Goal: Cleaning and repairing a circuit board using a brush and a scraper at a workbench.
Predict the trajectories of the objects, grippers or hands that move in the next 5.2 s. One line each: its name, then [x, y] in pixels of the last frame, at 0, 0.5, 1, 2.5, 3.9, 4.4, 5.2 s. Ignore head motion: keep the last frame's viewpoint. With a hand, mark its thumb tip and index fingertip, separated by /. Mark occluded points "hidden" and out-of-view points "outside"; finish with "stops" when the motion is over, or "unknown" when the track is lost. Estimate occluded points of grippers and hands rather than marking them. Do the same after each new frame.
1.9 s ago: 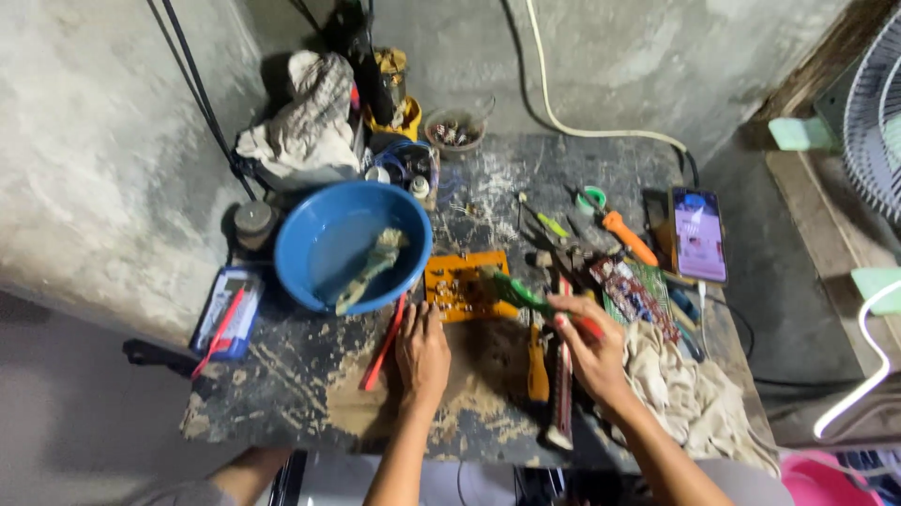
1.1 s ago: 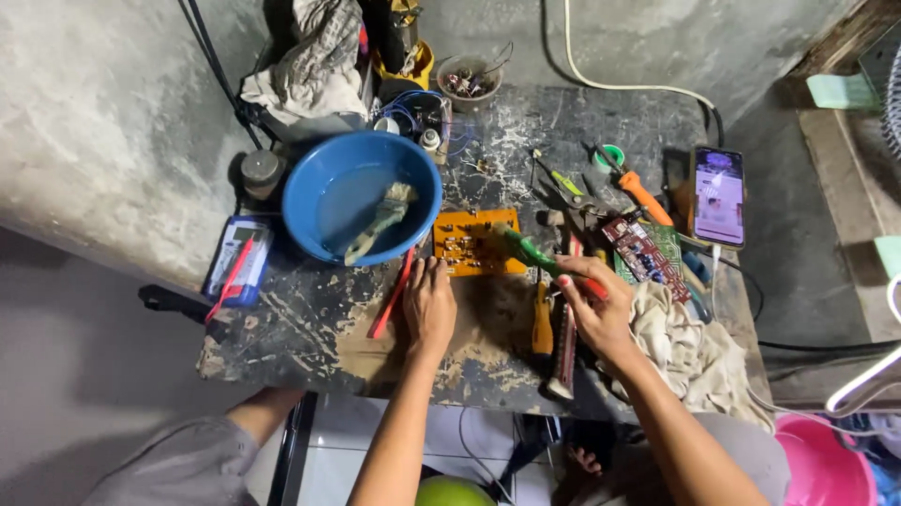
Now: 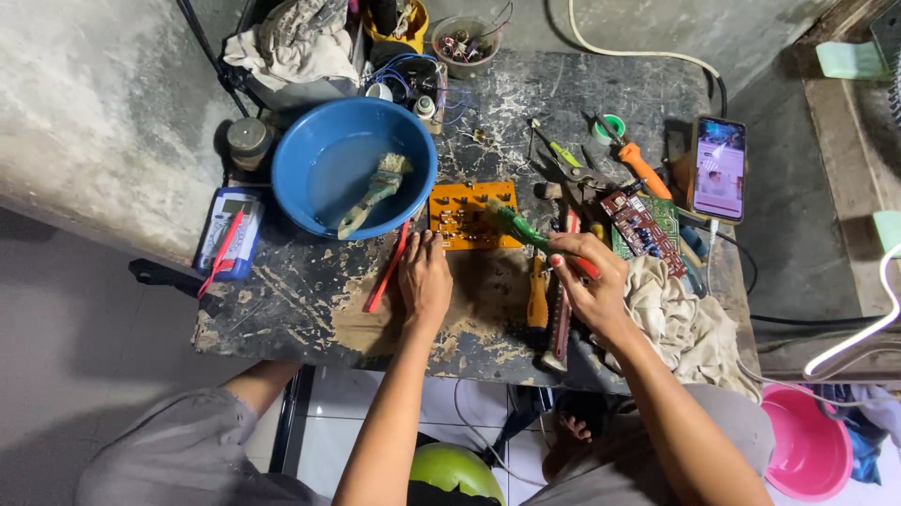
green paintbrush with red handle tip: [538, 239] [539, 237] [540, 240] [532, 236] [547, 241] [554, 233] [557, 229]
right hand: [551, 254]/[547, 246] [550, 255]/[547, 244] [553, 256]/[549, 245] [548, 256]/[545, 242] [564, 253]/[561, 242] [569, 244]/[566, 233] [572, 241]/[570, 230]

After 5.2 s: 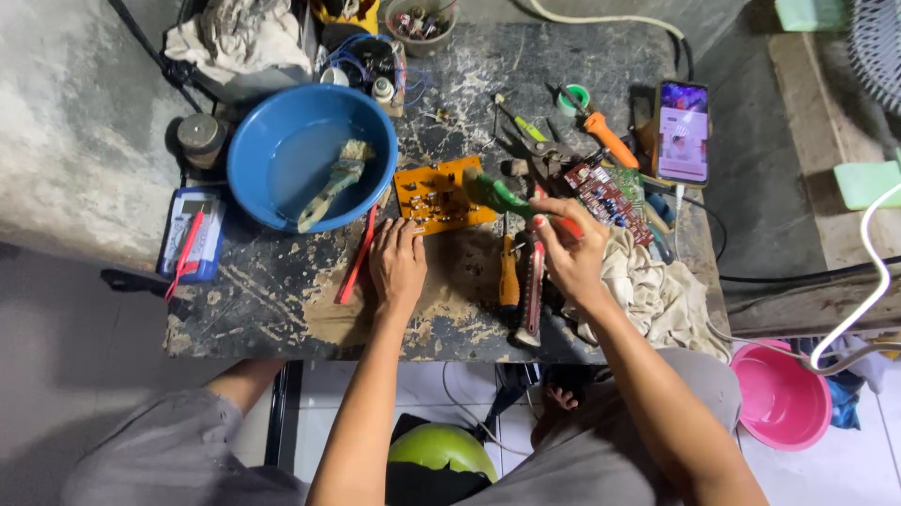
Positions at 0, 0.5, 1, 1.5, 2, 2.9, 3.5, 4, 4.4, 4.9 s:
green paintbrush with red handle tip: [520, 205] [508, 212] [511, 202] [516, 195] [503, 201] [475, 208] [470, 217] [472, 219] [496, 206] [502, 213]
left hand: [417, 237]/[413, 223] [417, 237]/[412, 222] [416, 237]/[412, 223] [416, 237]/[412, 222] [413, 233]/[412, 220] [413, 241]/[416, 228] [413, 239]/[412, 231] stops
right hand: [535, 216]/[532, 205] [526, 218]/[524, 209] [529, 212]/[525, 203] [536, 212]/[532, 201] [519, 220]/[516, 210] [481, 260]/[469, 251] [468, 266]/[459, 253] [460, 281]/[453, 254] [501, 231]/[502, 214] [513, 226]/[514, 215]

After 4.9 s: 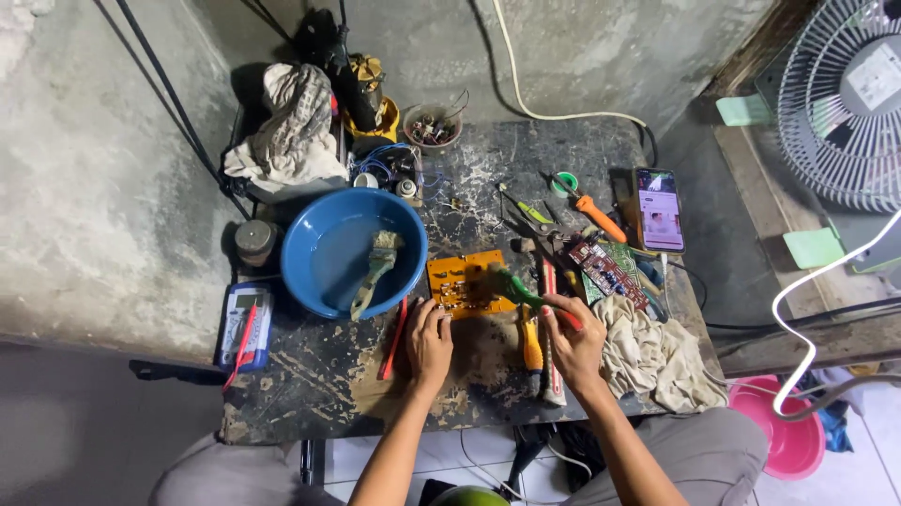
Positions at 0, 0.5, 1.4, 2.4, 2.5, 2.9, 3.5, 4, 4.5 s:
green paintbrush with red handle tip: [532, 298] [523, 297] [533, 302] [526, 313] [537, 315] [509, 317] [525, 315] [498, 323] [524, 318]
left hand: [449, 318]/[445, 314] [448, 319]/[445, 317] [447, 318]/[443, 315] [460, 311]/[453, 296] stops
right hand: [542, 308]/[542, 299] [538, 311]/[535, 302] [532, 335]/[533, 325] [536, 332]/[535, 324] [547, 340]/[547, 333] [516, 339]/[515, 331] [533, 326]/[530, 325] [506, 347]/[505, 344] [532, 336]/[531, 331]

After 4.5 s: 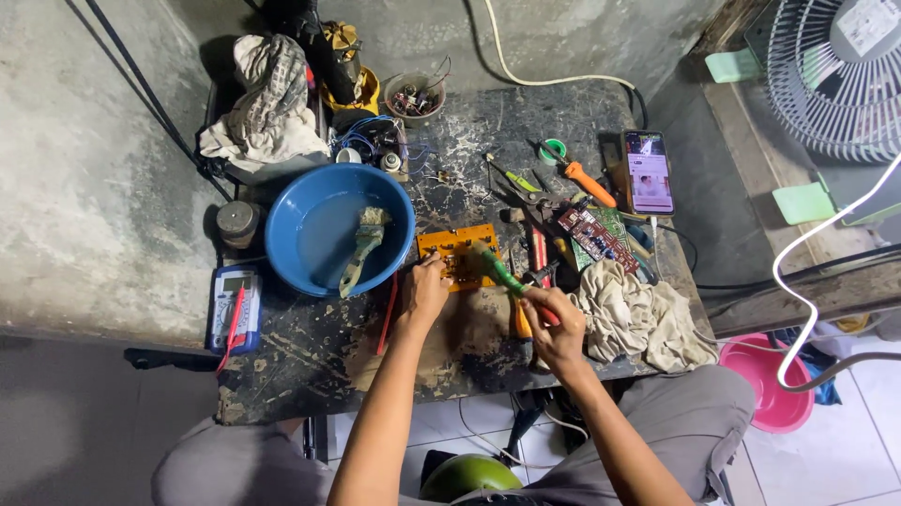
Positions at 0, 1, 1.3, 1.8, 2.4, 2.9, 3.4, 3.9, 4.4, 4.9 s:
green paintbrush with red handle tip: [512, 282] [495, 280] [483, 286] [480, 256] [495, 248] [467, 271] [521, 242] [461, 218] [456, 211] [485, 202]
orange circuit board: [459, 259] [461, 259] [459, 257] [456, 229] [452, 233] stops
left hand: [451, 280]/[444, 266] [449, 278]/[446, 267] [446, 276]/[446, 266] [445, 261]/[435, 241] [428, 256]/[433, 250] [432, 254]/[431, 252] [436, 260]/[437, 254] [443, 255]/[436, 263] [436, 260]/[435, 260] [444, 257]/[434, 257]
right hand: [521, 300]/[520, 296] [512, 312]/[506, 303] [492, 324]/[488, 311] [489, 295]/[486, 281] [510, 273]/[502, 258] [485, 295]/[475, 285] [531, 252]/[526, 239] [459, 213]/[470, 211] [445, 206]/[453, 197] [492, 200]/[497, 195]

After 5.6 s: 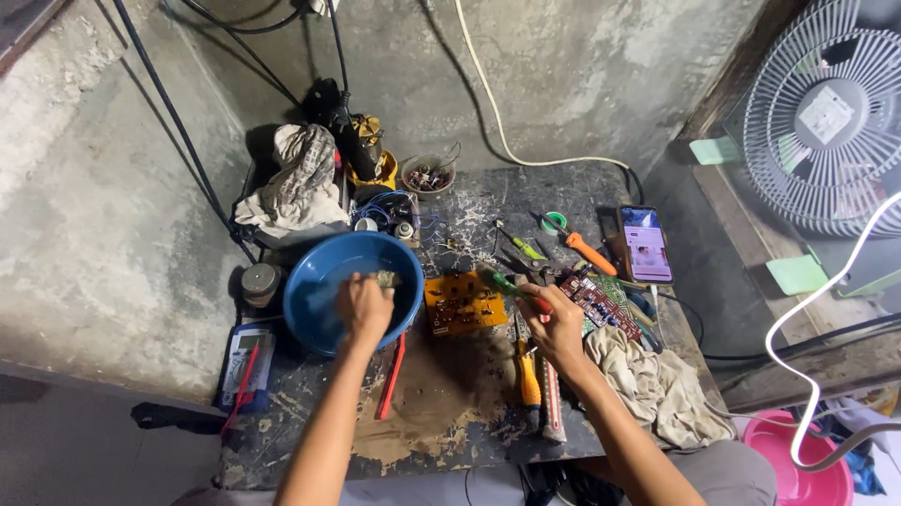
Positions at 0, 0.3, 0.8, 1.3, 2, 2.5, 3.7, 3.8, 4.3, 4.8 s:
green paintbrush with red handle tip: [512, 290] [504, 305] [505, 313] [509, 324] [532, 321] [532, 320] [492, 315] [497, 302] [490, 265] [504, 261]
orange circuit board: [465, 302] [465, 302] [465, 302] [466, 300] [474, 297] [481, 296] [457, 281] stops
left hand: [392, 292]/[376, 285] [375, 320]/[360, 312] [364, 305]/[352, 297] [447, 309]/[444, 280] [443, 289]/[447, 278] [460, 283]/[450, 260] [429, 271]/[423, 254] stops
right hand: [518, 304]/[518, 293] [508, 320]/[510, 309] [516, 336]/[511, 321] [513, 347]/[513, 331] [545, 348]/[548, 329] [540, 347]/[544, 328] [504, 333]/[501, 325] [509, 311]/[506, 302] [510, 263]/[510, 259] [517, 265]/[517, 265]

